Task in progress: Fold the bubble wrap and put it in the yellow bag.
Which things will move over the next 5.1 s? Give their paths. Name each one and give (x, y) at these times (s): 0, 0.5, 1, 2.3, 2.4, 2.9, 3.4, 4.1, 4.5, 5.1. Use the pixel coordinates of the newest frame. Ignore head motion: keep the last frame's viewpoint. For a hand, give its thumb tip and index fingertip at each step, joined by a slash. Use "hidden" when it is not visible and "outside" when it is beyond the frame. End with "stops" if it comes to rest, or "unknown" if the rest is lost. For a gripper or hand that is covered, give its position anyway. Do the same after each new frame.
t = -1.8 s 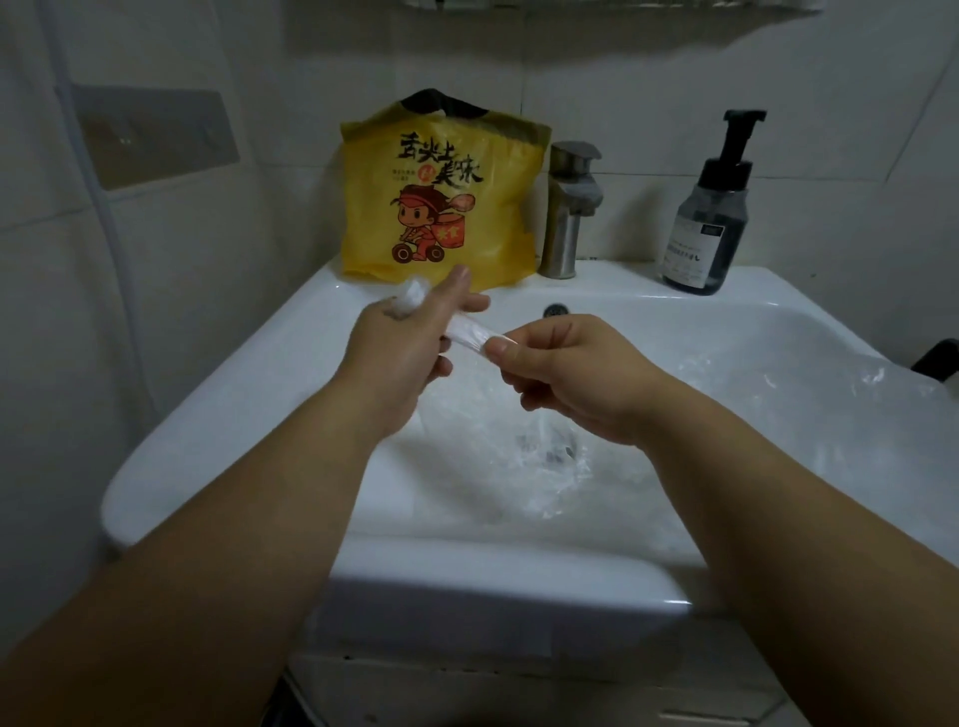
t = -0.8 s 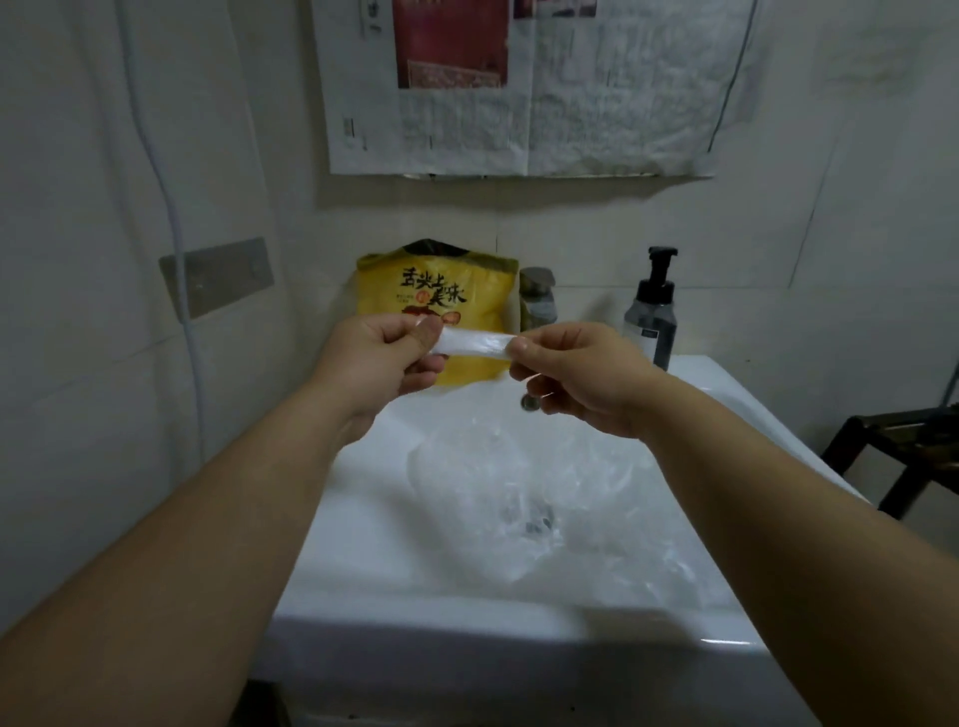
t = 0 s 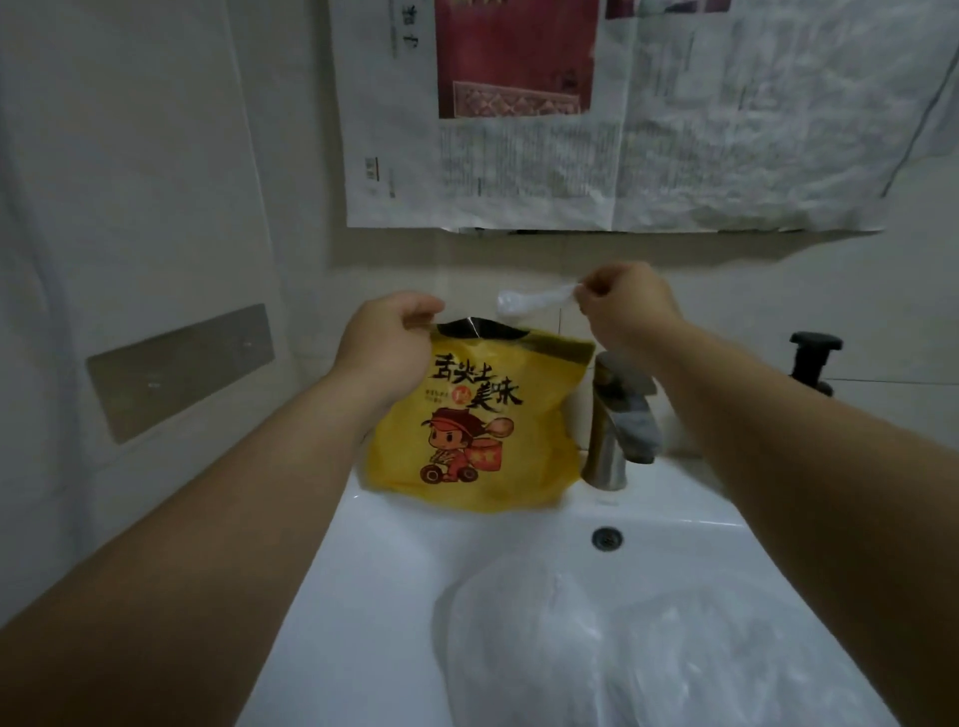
clear plastic wrap: (524, 642) (524, 642) (524, 642) (538, 516) (556, 537) (568, 520) (545, 539) (547, 516) (538, 504) (553, 515)
left hand: (419, 330)/(440, 297) (457, 347)/(459, 318) (519, 560)/(527, 536) (529, 536)/(515, 517) (562, 587)/(551, 554) (550, 649)/(526, 578) (534, 556)/(537, 561) (488, 536)/(475, 514) (468, 534)/(455, 501) (495, 582)/(506, 560)
right hand: (578, 279)/(572, 286) (542, 314)/(542, 322) (591, 503)/(577, 516) (588, 593)/(578, 608) (591, 595)/(585, 611) (652, 546)/(625, 533) (638, 519)/(618, 532) (624, 550)/(592, 537) (637, 570)/(615, 567) (655, 590)/(648, 579)

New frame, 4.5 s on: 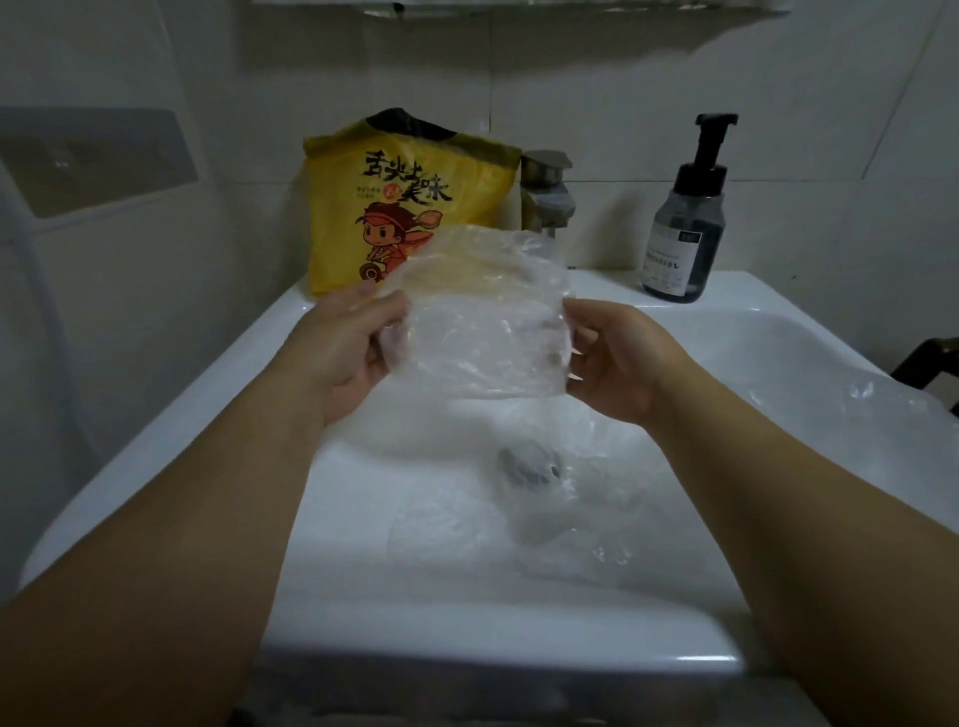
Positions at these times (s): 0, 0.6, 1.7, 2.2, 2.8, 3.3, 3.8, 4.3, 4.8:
clear plastic wrap: (479, 315) (491, 318) (510, 329) (513, 308) (528, 255) (546, 318) (466, 362) (439, 319) (489, 321)
left hand: (404, 294)/(393, 279) (428, 319)/(435, 293) (430, 306)/(402, 292) (477, 384)/(476, 377) (508, 351)/(507, 349) (508, 427)/(512, 421) (471, 340)/(482, 335) (450, 330)/(449, 325) (485, 367)/(511, 313)
right hand: (551, 307)/(534, 308) (566, 321)/(557, 302) (578, 272)/(573, 279) (597, 220)/(534, 264) (536, 241)/(474, 275) (573, 252)/(530, 263) (493, 313)/(505, 278) (448, 333)/(442, 346) (487, 307)/(486, 323)

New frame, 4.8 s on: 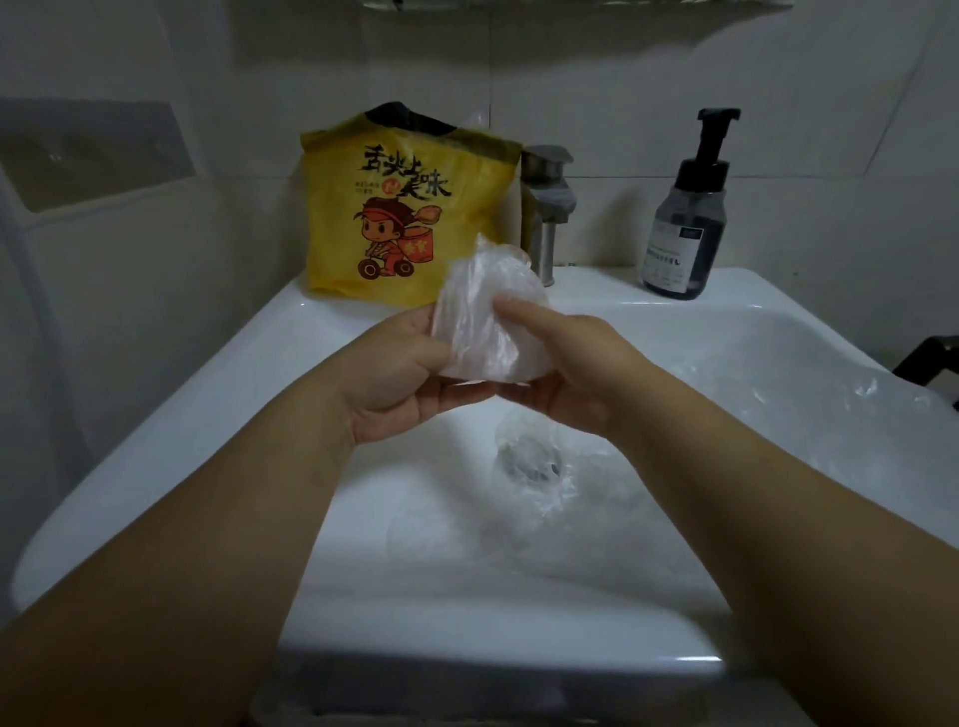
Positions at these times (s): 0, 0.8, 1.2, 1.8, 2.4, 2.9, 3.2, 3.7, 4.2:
clear plastic wrap: (489, 318) (483, 322) (502, 319) (488, 364) (476, 323) (468, 305) (427, 300) (452, 327) (493, 331)
left hand: (485, 364)/(511, 309) (458, 329)/(472, 317) (461, 326)/(481, 314) (479, 330)/(470, 343) (478, 328)/(468, 311) (457, 301)/(454, 294) (527, 300)/(531, 337) (448, 278)/(458, 305) (465, 332)/(482, 319)
right hand: (487, 303)/(486, 320) (504, 321)/(479, 312) (524, 331)/(510, 298) (492, 342)/(489, 351) (505, 316)/(499, 306) (495, 329)/(485, 336) (463, 343)/(453, 373) (475, 351)/(473, 369) (527, 327)/(505, 314)

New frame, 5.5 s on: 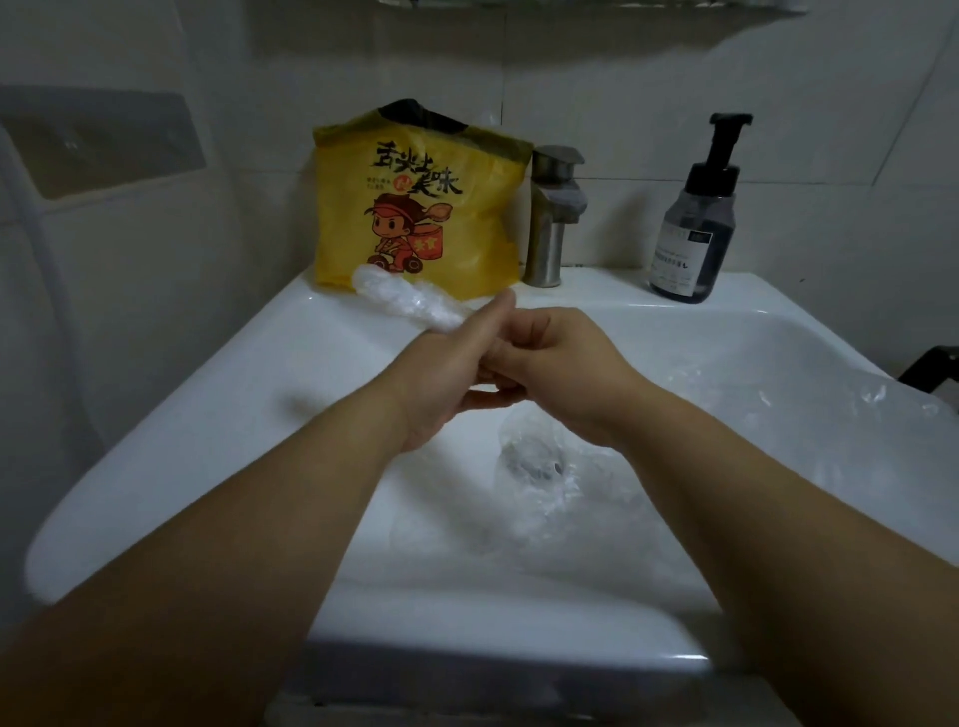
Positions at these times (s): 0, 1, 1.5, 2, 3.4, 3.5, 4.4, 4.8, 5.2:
clear plastic wrap: (423, 303) (455, 228) (420, 57) (384, 113) hidden hidden hidden hidden hidden
clear plastic wrap: hidden (619, 463) (619, 463) (619, 463) (587, 470) (561, 449) (498, 327) (499, 355) (507, 361)
left hand: (520, 293)/(547, 333) (402, 163)/(416, 209) outside/(353, 44) (316, 105)/(332, 93) (504, 394)/(498, 373) (528, 389)/(507, 364) (434, 327)/(450, 300) (489, 345)/(508, 353) (472, 301)/(478, 331)
right hand: (472, 341)/(454, 352) (503, 239)/(506, 278) (487, 40)/(475, 56) (404, 89)/(392, 97) (616, 495)/(638, 475) (584, 422)/(600, 428) (600, 335)/(625, 298) (512, 332)/(494, 316) (583, 304)/(571, 301)

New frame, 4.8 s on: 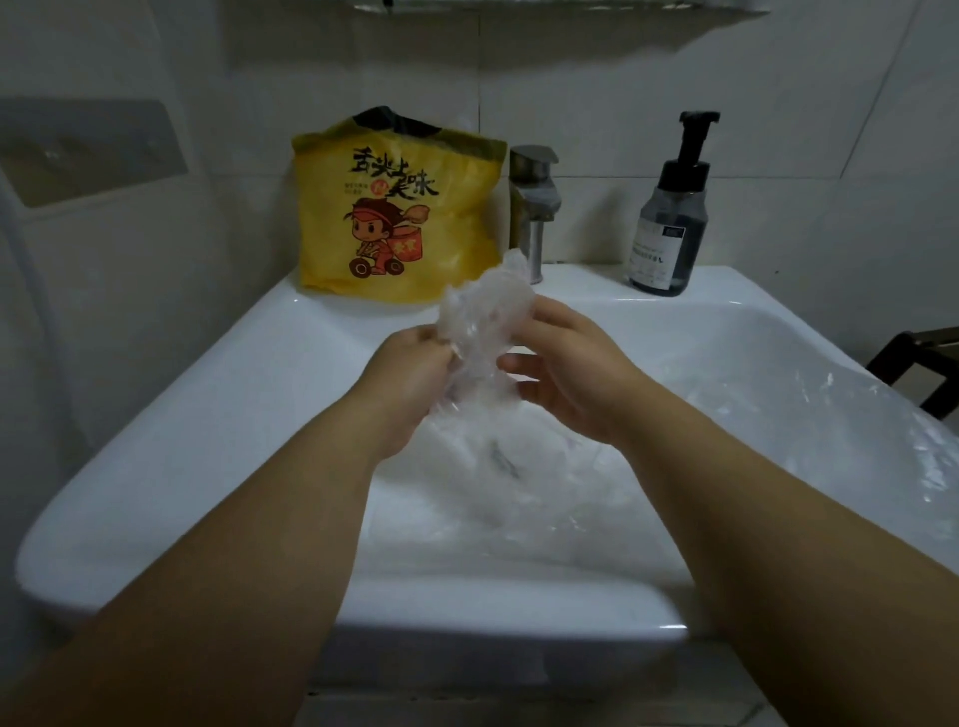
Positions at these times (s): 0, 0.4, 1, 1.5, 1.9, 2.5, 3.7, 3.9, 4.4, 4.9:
clear plastic wrap: (485, 352) (494, 358) (517, 388) (527, 403) (512, 403) (508, 409) (444, 442) (443, 438) (449, 427) (496, 397)
left hand: (468, 341)/(487, 348) (450, 298)/(458, 327) (473, 322)/(485, 324) (507, 341)/(491, 377) (487, 341)/(497, 361) (498, 373)/(533, 357) (426, 331)/(463, 341) (428, 324)/(464, 320) (461, 317)/(480, 324) (446, 350)/(453, 326)
right hand: (488, 327)/(472, 313) (558, 299)/(546, 296) (544, 310)/(543, 299) (541, 302)/(539, 292) (558, 270)/(533, 291) (530, 355)/(507, 329) (476, 407)/(454, 373) (467, 413)/(456, 365) (489, 393)/(493, 392) (553, 321)/(552, 301)

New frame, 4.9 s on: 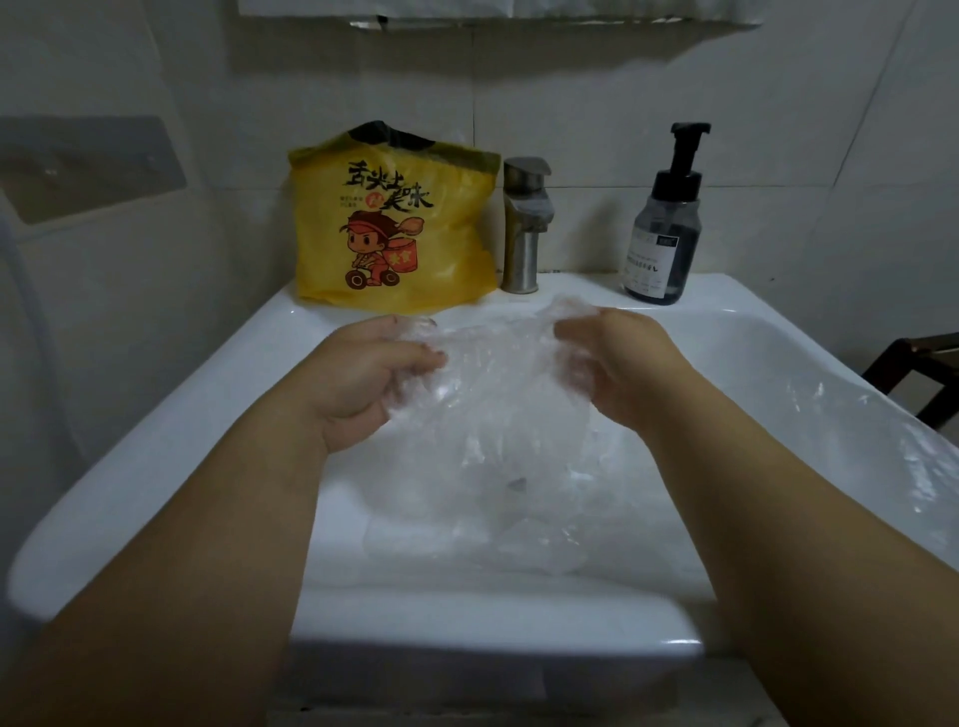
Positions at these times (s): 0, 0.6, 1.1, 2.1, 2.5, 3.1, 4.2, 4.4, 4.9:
clear plastic wrap: (494, 405) (512, 401) (473, 332) (469, 368) (461, 343) (443, 328) (445, 351) (476, 378) (438, 342)
left hand: (440, 362)/(446, 338) (488, 320)/(474, 288) (422, 284)/(429, 316) (417, 352)/(410, 312) (385, 313)/(394, 292) (394, 314)/(385, 307) (419, 306)/(432, 296) (469, 351)/(477, 322) (420, 325)/(426, 316)
right hand: (546, 332)/(545, 312) (540, 312)/(521, 312) (529, 286)/(488, 333) (538, 361)/(544, 326) (548, 305)/(543, 315) (526, 365)/(520, 344) (474, 347)/(451, 383) (479, 361)/(472, 373) (510, 349)/(506, 282)

